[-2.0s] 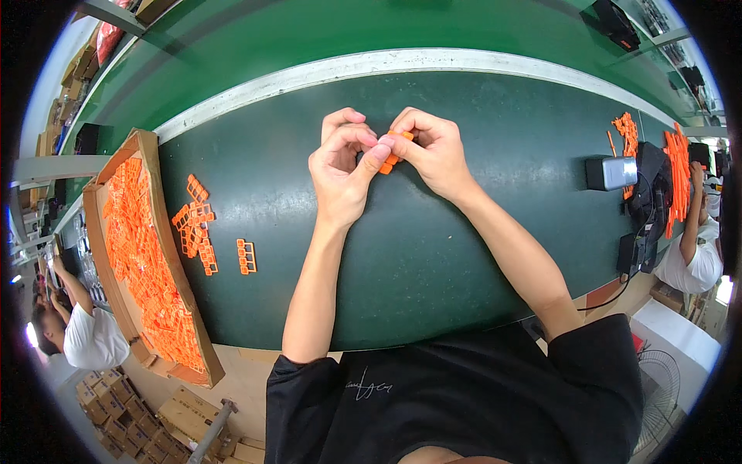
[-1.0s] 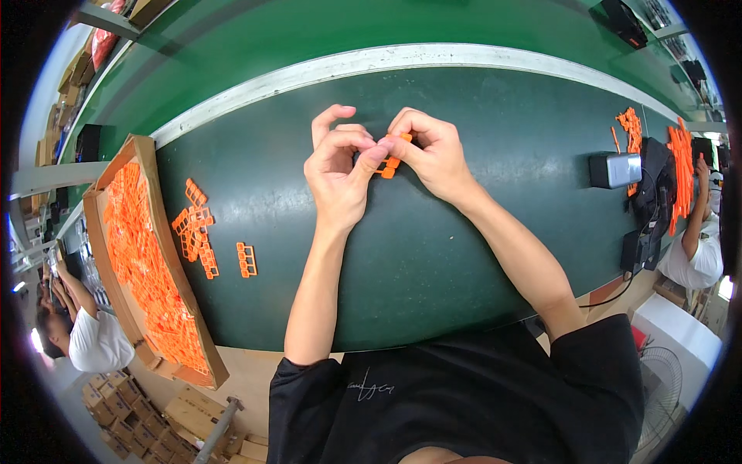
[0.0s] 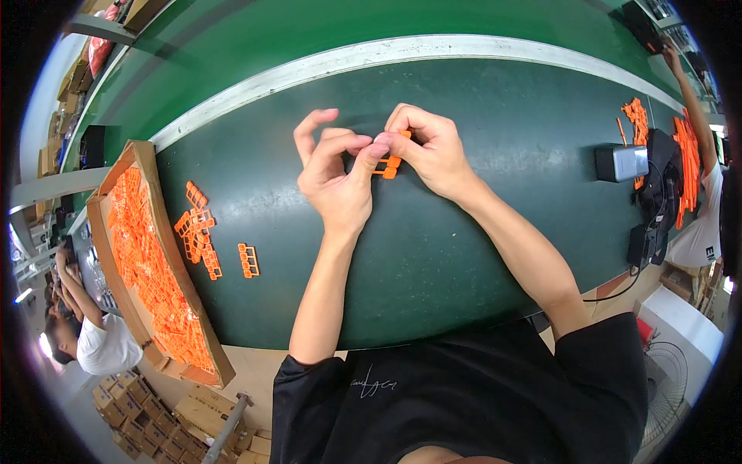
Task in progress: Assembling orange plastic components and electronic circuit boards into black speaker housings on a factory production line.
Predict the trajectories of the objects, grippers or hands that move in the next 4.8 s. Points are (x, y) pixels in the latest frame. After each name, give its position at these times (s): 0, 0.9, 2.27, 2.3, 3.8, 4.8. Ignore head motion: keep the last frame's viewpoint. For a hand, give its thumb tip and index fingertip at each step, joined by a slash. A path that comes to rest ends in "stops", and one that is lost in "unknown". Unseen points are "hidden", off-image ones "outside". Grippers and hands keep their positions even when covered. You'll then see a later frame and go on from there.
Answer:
orange plastic button strip: (392, 159) (397, 168) (399, 166) (399, 166) (364, 158) (400, 130)
left hand: (386, 144)/(369, 143) (390, 148)/(377, 151) (391, 146)/(377, 150) (392, 147)/(378, 150) (345, 142)/(344, 145) (223, 90)/(230, 102)
right hand: (376, 139)/(391, 145) (383, 148)/(399, 156) (384, 148)/(404, 154) (385, 148)/(404, 154) (349, 144)/(365, 151) (402, 106)/(403, 118)

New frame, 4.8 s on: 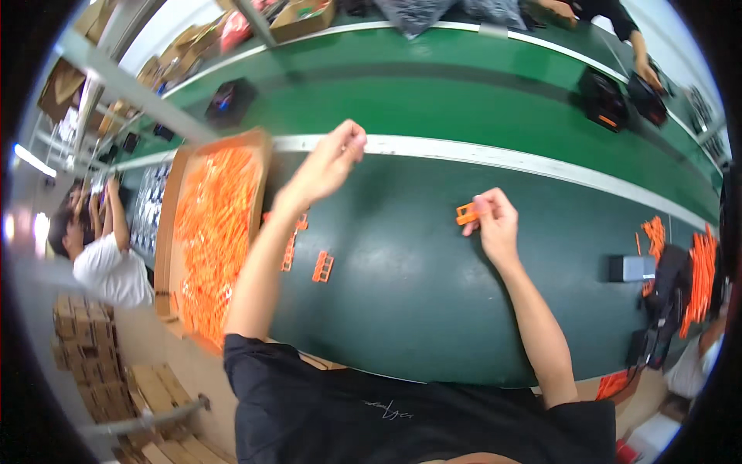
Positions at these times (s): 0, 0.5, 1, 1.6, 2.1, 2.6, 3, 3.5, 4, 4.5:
orange plastic button strip: (470, 213) (514, 251) (544, 293) (620, 462) (570, 456) (542, 202) (500, 213) (491, 264) (484, 236) hidden
black speaker housing: (230, 102) (230, 106) (236, 105) (250, 105) (468, 161) (517, 203) (503, 195) stops
left hand: (365, 138)/(362, 148) (221, 123)/(213, 120) (228, 133)/(225, 120) (237, 117)/(240, 106) (461, 213)/(478, 203) (530, 222)/(521, 186) (489, 209)/(488, 208) (487, 261)/(488, 255) (446, 226)/(448, 220) (454, 283)/(436, 259)
right hand: (476, 197)/(473, 206) (507, 208)/(498, 233) (470, 395)/(419, 385) (531, 197)/(483, 248) (602, 321)/(561, 347) (565, 174)/(543, 188) (626, 197)/(609, 192) (497, 270)/(501, 257) (495, 252)/(492, 232) (497, 248)/(492, 240)

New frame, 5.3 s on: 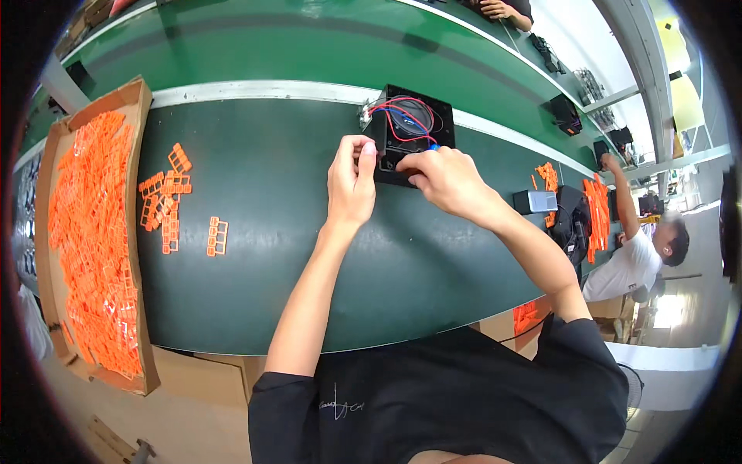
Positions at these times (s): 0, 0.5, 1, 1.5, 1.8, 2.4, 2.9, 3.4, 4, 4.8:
black speaker housing: (412, 133) (410, 140) (409, 144) (419, 141) (414, 146) (438, 144) (490, 133) (490, 133) (490, 133) (411, 150)
green circuit board: (365, 114) (365, 114) (365, 114) (365, 114) (359, 132) (426, 148) (445, 175) (451, 158) (444, 186) (426, 185)
left hand: (370, 142)/(370, 145) (375, 146)/(374, 150) (372, 143)/(370, 145) (359, 137)/(352, 129) (360, 119)/(346, 118) (402, 154)/(418, 153) (418, 189)/(431, 181) (612, 178)/outside unknown
right hand: (416, 179)/(405, 169) (422, 184)/(413, 177) (427, 186)/(412, 178) (423, 184)/(415, 177) (402, 202)/(408, 191) (402, 211)/(407, 190) (449, 170)/(439, 181) (459, 156)/(451, 163) (452, 189)/(446, 191) (432, 191)/(441, 180)

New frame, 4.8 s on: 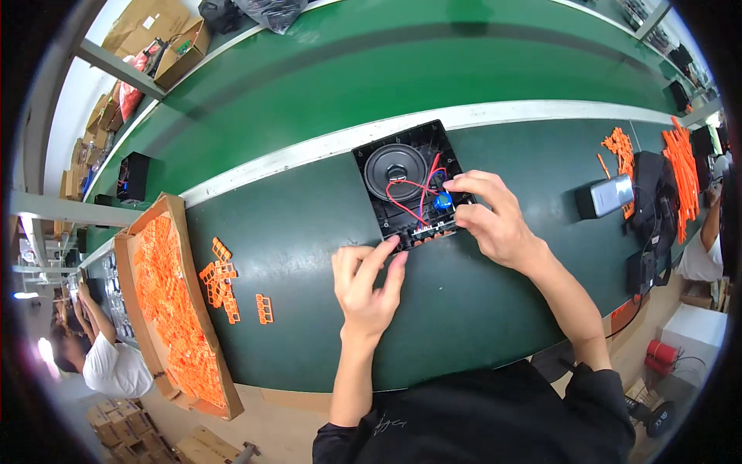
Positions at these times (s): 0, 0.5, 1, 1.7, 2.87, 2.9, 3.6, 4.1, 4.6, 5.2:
black speaker housing: (413, 184) (410, 179) (412, 183) (408, 178) (410, 186) (408, 188) (410, 178) (410, 176) (411, 167) (406, 182)
green circuit board: (431, 230) (427, 223) (424, 225) (427, 223) (431, 233) (430, 234) (435, 222) (435, 218) (437, 208) (432, 223)
left hand: (402, 257)/(393, 240) (372, 242)/(377, 231) (379, 248)/(381, 236) (400, 248)/(402, 231) (398, 250)/(400, 243) (397, 249)/(398, 243) (399, 244)/(404, 232) (399, 247)/(405, 232) (405, 236)/(408, 228) (413, 254)/(416, 244)
right hand: (455, 222)/(457, 211) (446, 226)/(448, 218) (448, 225)/(454, 216) (448, 223)/(454, 214) (448, 234)/(450, 227) (448, 233)/(448, 226) (477, 237)/(455, 217) (479, 237)/(457, 219) (477, 230)/(463, 212) (447, 241)/(438, 238)

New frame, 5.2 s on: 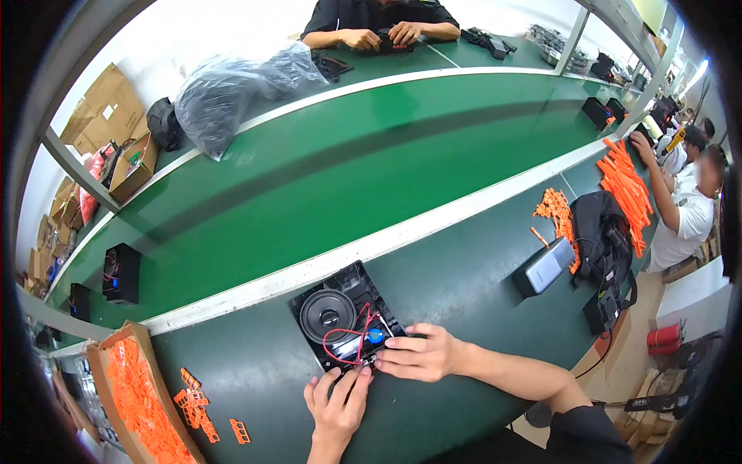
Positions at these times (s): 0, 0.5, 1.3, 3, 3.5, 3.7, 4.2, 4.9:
black speaker housing: (344, 320) (355, 318) (360, 317) (384, 270) (358, 267) (354, 255) (350, 266) (354, 135)
green circuit board: (370, 360) (373, 361) (371, 361) (379, 347) (362, 355) (368, 347) hidden hidden
left hand: (364, 379)/(364, 371) (364, 377)/(365, 375) (367, 374)/(358, 369) (379, 359)/(367, 357) (373, 365)/(354, 355) (374, 352)/(357, 348) (321, 360)/(313, 356) (318, 352)/(316, 352)
right hand: (393, 364)/(382, 364) (395, 364)/(382, 367) (386, 363)/(382, 353) (391, 350)/(393, 340) (375, 357)/(384, 344) (383, 350)/(387, 336) (376, 352)/(371, 346) (216, 242)/(206, 227)

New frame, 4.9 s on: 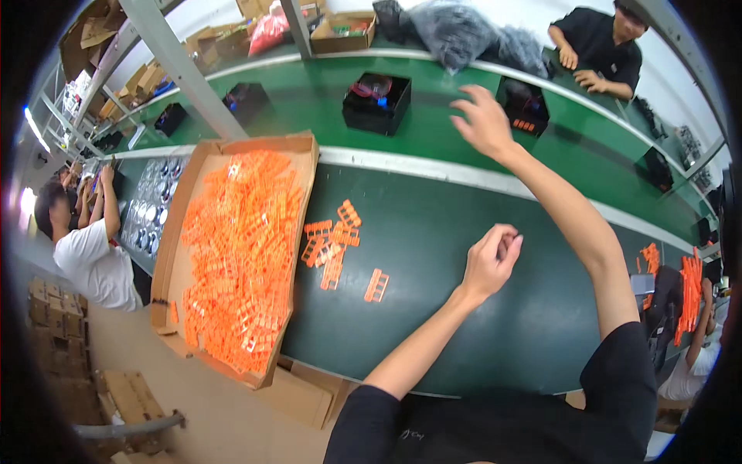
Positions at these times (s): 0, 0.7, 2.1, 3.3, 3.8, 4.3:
black speaker housing: (377, 103) (436, 183) (493, 230) (509, 233) (530, 219) (530, 219)
green circuit board: hidden (375, 191) (375, 191) (461, 235) (481, 247) (483, 311)
left hand: (517, 238)/(513, 238) (385, 287)/(375, 280) (482, 307)/(454, 272) (477, 228)/(485, 207) (500, 238)/(504, 230) (489, 311)/(494, 300)
right hand: (457, 120)/(457, 105) (462, 216)/(464, 210) (504, 280)/(485, 273) (482, 283)/(494, 278) (536, 246)/(534, 244) (524, 298)/(511, 312)

